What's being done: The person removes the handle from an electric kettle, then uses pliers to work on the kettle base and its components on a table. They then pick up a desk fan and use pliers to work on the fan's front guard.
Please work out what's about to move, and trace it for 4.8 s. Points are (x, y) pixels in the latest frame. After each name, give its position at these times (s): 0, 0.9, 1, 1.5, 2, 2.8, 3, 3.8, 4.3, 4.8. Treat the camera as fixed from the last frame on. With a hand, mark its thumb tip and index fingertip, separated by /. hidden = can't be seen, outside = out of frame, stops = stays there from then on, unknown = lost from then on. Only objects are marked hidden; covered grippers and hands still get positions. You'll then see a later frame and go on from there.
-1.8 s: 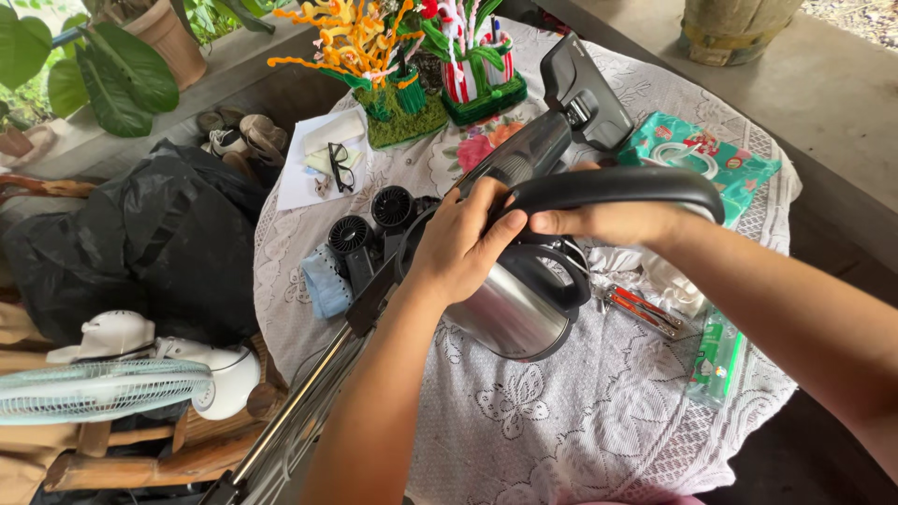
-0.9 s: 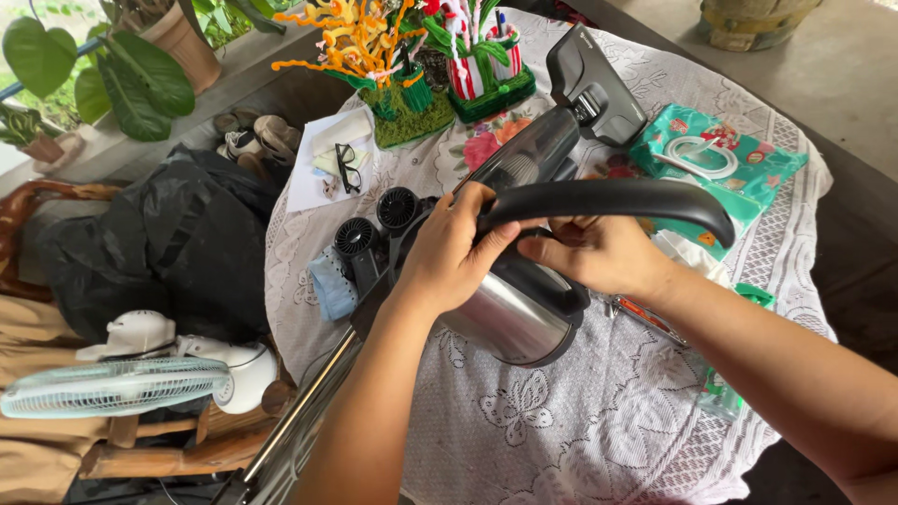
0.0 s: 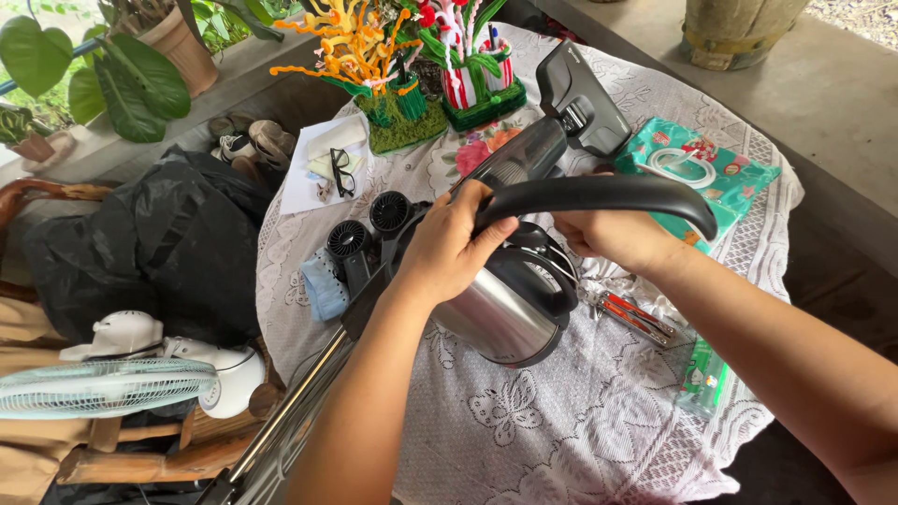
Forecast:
stainless steel electric kettle with black handle: (494, 292) (491, 303) (491, 305) (491, 294) (487, 301) (448, 292) (448, 292) (458, 296) (464, 292) (477, 287)
left hand: (515, 221)/(492, 210) (525, 230)/(504, 224) (525, 234)/(505, 224) (495, 231)/(481, 214) (480, 242)/(477, 230) (383, 223)/(394, 230) (382, 221)/(392, 233) (417, 224)/(424, 223) (424, 225)/(432, 224) (457, 216)/(463, 213)
right hand: (540, 208)/(555, 226) (519, 260)/(500, 240) (525, 252)/(510, 234) (537, 230)/(544, 240) (535, 259)/(523, 248) (443, 253)/(445, 238) (439, 252)/(442, 244) (455, 241)/(457, 229) (456, 240)/(459, 233) (474, 223)/(471, 219)

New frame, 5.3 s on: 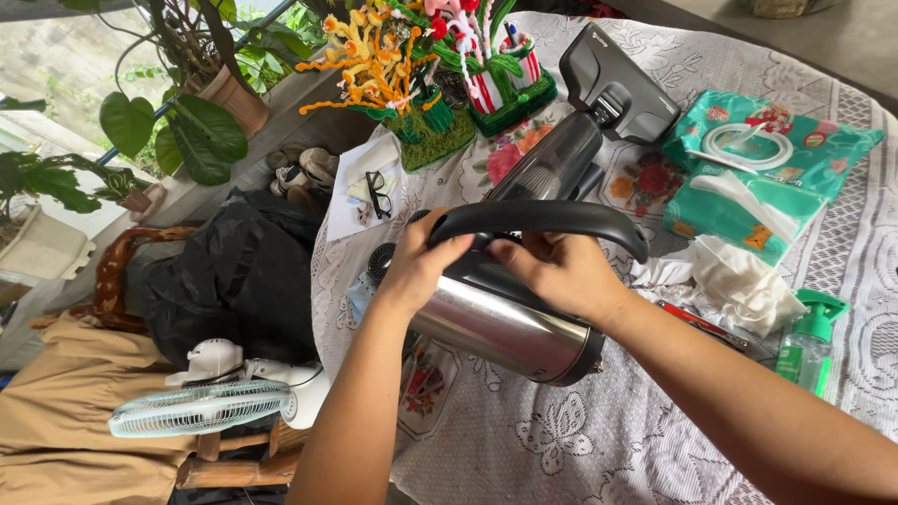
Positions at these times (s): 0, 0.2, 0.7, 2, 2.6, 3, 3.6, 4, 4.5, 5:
stainless steel electric kettle with black handle: (500, 309) (507, 306) (514, 310) (508, 319) (514, 322) (512, 316) (502, 309) (470, 319) (457, 328) (463, 339)
left hand: (465, 236)/(472, 229) (470, 238)/(482, 220) (474, 205)/(498, 206) (521, 264)/(505, 222) (540, 290)/(496, 235) (571, 289)/(517, 248) (512, 260)/(494, 224) (459, 276)/(438, 246) (441, 291)/(431, 265) (426, 275)/(443, 280)
right hand: (496, 249)/(494, 236) (501, 235)/(500, 225) (519, 230)/(515, 211) (540, 266)/(532, 233) (526, 245)/(533, 253) (571, 229)/(565, 243) (584, 219)/(566, 245) (540, 267)/(529, 270) (548, 270)/(527, 290) (550, 274)/(543, 307)

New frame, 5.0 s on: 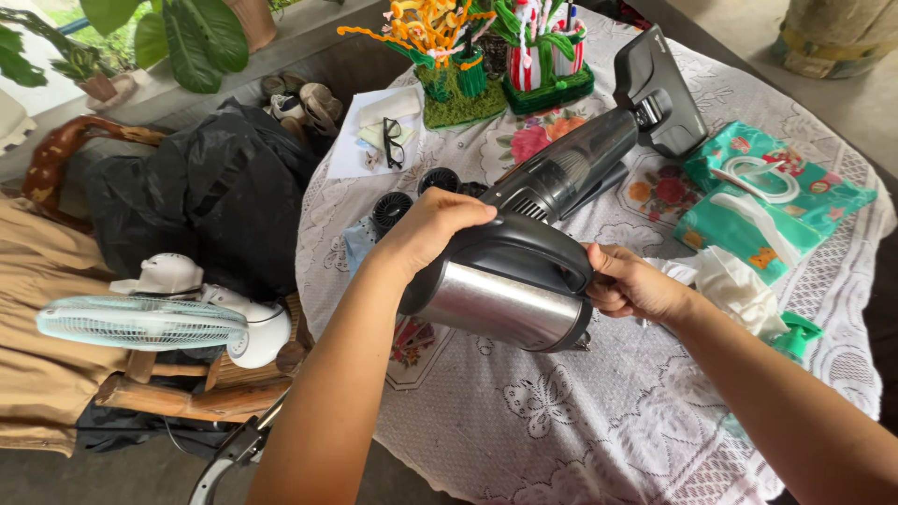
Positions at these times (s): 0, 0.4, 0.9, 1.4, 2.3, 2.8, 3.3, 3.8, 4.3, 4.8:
stainless steel electric kettle with black handle: (500, 286) (504, 289) (504, 292) (492, 294) (517, 294) (527, 282) (530, 274) stops
left hand: (491, 212)/(499, 223) (506, 215)/(501, 230) (492, 218)/(504, 233) (460, 238)/(480, 235) (541, 225)/(518, 201) (527, 197)/(508, 189) (538, 179)/(523, 165) (550, 182)/(531, 160) (549, 183)/(532, 160) (545, 183)/(524, 164)
right hand: (595, 241)/(575, 272) (599, 242)/(582, 278) (600, 242)/(578, 274) (587, 242)/(562, 273) (632, 209)/(676, 169) (539, 219)/(522, 199) (576, 178)/(564, 184) (589, 183)/(610, 191) (565, 191)/(549, 182) (554, 208)/(543, 194)

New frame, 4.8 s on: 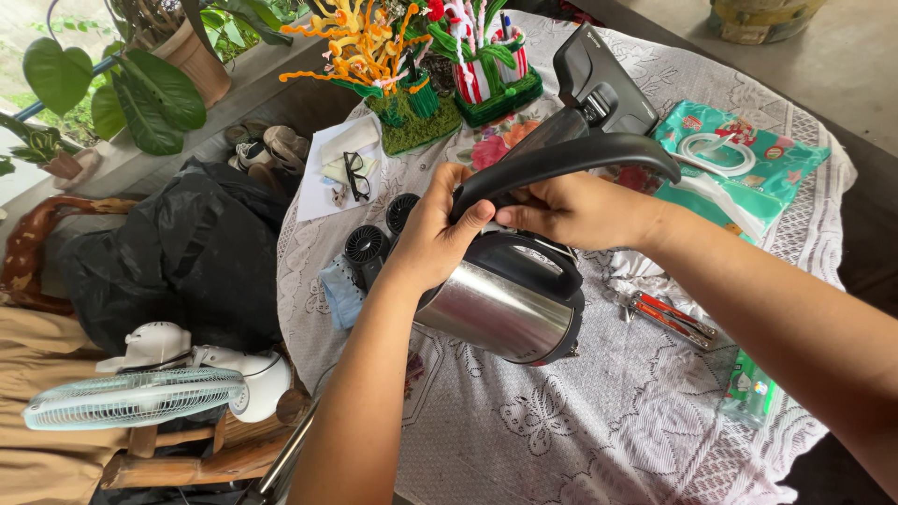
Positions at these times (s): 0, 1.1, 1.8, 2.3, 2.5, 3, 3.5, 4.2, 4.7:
stainless steel electric kettle with black handle: (497, 292) (496, 281) (494, 280) (496, 279) (498, 280) (501, 277) stops
left hand: (490, 203)/(471, 185) (517, 195)/(488, 169) (508, 192)/(478, 163) (480, 201)/(463, 178) (476, 204)/(457, 179) (475, 218)/(452, 183) (487, 223)/(455, 187) (485, 221)/(465, 185) (498, 209)/(479, 190)
right hand: (506, 225)/(495, 212) (522, 229)/(504, 200) (530, 209)/(502, 213) (526, 216)/(513, 205) (511, 219)/(501, 204) (497, 218)/(497, 207) (489, 223)/(490, 216) (500, 230)/(494, 217) (499, 226)/(489, 197)

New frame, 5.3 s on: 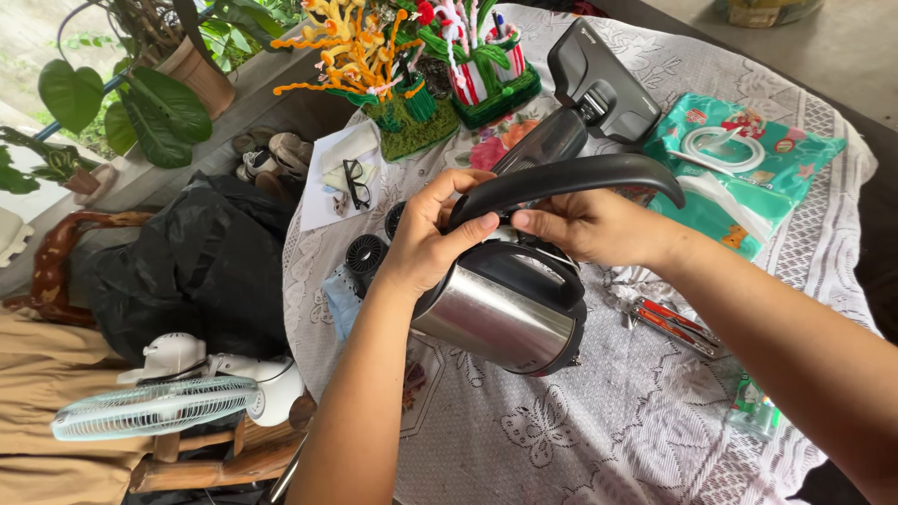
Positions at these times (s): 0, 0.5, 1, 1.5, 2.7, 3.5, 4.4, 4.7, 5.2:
stainless steel electric kettle with black handle: (497, 300) (497, 298) (491, 297) (488, 297) (485, 280) (484, 283) (479, 293) stops
left hand: (495, 222)/(492, 188) (494, 221)/(492, 191) (478, 211)/(476, 190) (471, 209)/(471, 190) (462, 200)/(455, 191) (450, 203)/(436, 192) (429, 176)/(429, 182) (430, 172)/(429, 183) (473, 238)/(448, 241)
right hand: (520, 221)/(502, 218) (508, 244)/(483, 222) (507, 190)/(500, 194) (495, 232)/(468, 202) (467, 207)/(464, 202) (448, 218)/(446, 220) (422, 192)/(413, 196) (432, 195)/(435, 203) (449, 193)/(440, 203)

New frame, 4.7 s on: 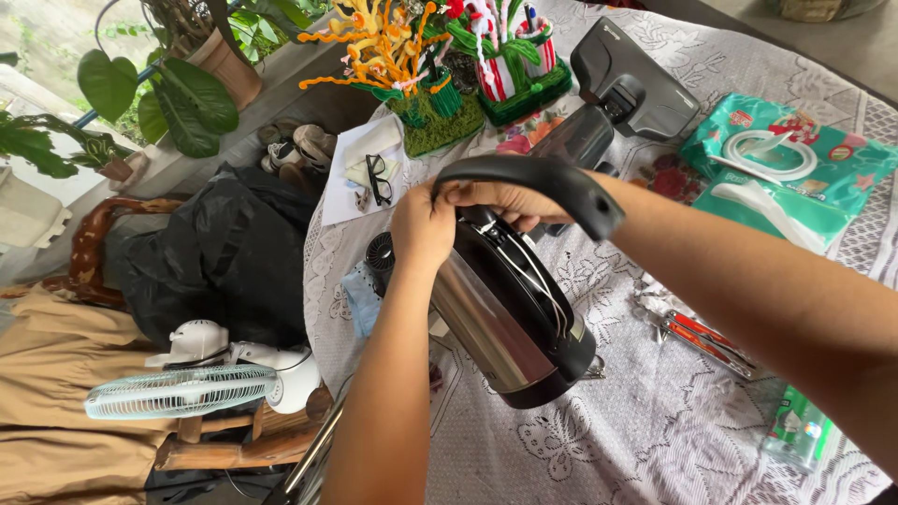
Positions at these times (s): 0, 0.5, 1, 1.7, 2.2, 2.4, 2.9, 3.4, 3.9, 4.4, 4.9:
stainless steel electric kettle with black handle: (502, 304) (498, 303) (493, 307) (507, 329) (513, 330) (507, 329) (495, 333) (498, 333) (527, 350) (516, 354) (505, 354)
left hand: (454, 174)/(452, 185) (498, 247)/(470, 248) (436, 236)/(526, 239) (594, 279)/(612, 276) (515, 283)/(605, 265) (511, 272)/(586, 259) (469, 260)/(548, 242) (578, 296)/(561, 251) (521, 286)/(494, 271) (521, 277)/(521, 277) (518, 321)/(503, 289)
right hand: (455, 198)/(458, 207) (474, 197)/(463, 206) (468, 208)/(462, 210) (552, 251)/(562, 270) (546, 264)/(580, 267) (540, 260)/(545, 281) (560, 236)/(550, 246) (587, 351)/(578, 299) (588, 346)/(591, 309) (566, 344)/(547, 290) (563, 341)/(540, 277)

